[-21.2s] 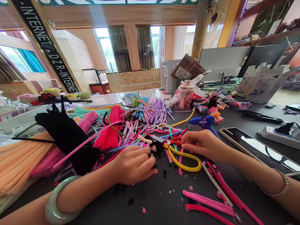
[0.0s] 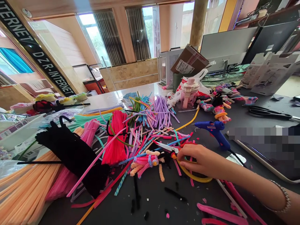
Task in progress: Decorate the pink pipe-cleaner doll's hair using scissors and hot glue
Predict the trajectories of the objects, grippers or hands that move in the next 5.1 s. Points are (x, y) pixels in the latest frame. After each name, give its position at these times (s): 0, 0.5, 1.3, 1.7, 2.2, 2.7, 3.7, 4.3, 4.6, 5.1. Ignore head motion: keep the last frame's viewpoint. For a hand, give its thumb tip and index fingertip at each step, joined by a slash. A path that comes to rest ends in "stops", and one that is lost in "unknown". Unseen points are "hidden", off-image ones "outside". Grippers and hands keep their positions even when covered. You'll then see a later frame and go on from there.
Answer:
pink pipe-cleaner doll with black hair: (150, 160) (150, 160) (150, 160) (150, 160) (150, 160) (150, 163) (149, 159) (164, 145) (171, 148) (175, 147)
right hand: (180, 162)/(180, 165) (181, 163)/(181, 166) (181, 164)/(182, 166) (182, 164)/(181, 167) (183, 165)/(180, 166) (181, 164)/(180, 167) (181, 164)/(181, 168) (178, 164)/(180, 168) (179, 162)/(185, 169) (181, 152)/(180, 156)

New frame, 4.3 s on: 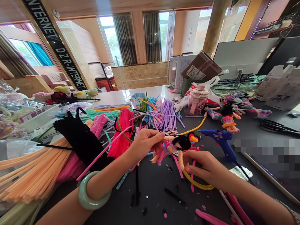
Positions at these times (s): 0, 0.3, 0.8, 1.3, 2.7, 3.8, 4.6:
pink pipe-cleaner doll with black hair: (169, 146) (176, 149) (179, 150) (181, 152) (188, 155) (180, 150) (181, 152)
left hand: (167, 134)/(163, 146) (172, 139)/(171, 150) (175, 144)/(175, 154) (182, 155)/(179, 165) (170, 163)/(176, 154) (193, 172)/(178, 143) (188, 175)/(181, 148)
right hand: (181, 166)/(182, 170) (182, 164)/(187, 172) (185, 155)/(183, 159) (186, 154)/(190, 165) (198, 145)/(205, 159) (186, 173)/(187, 148) (191, 152)/(189, 151)

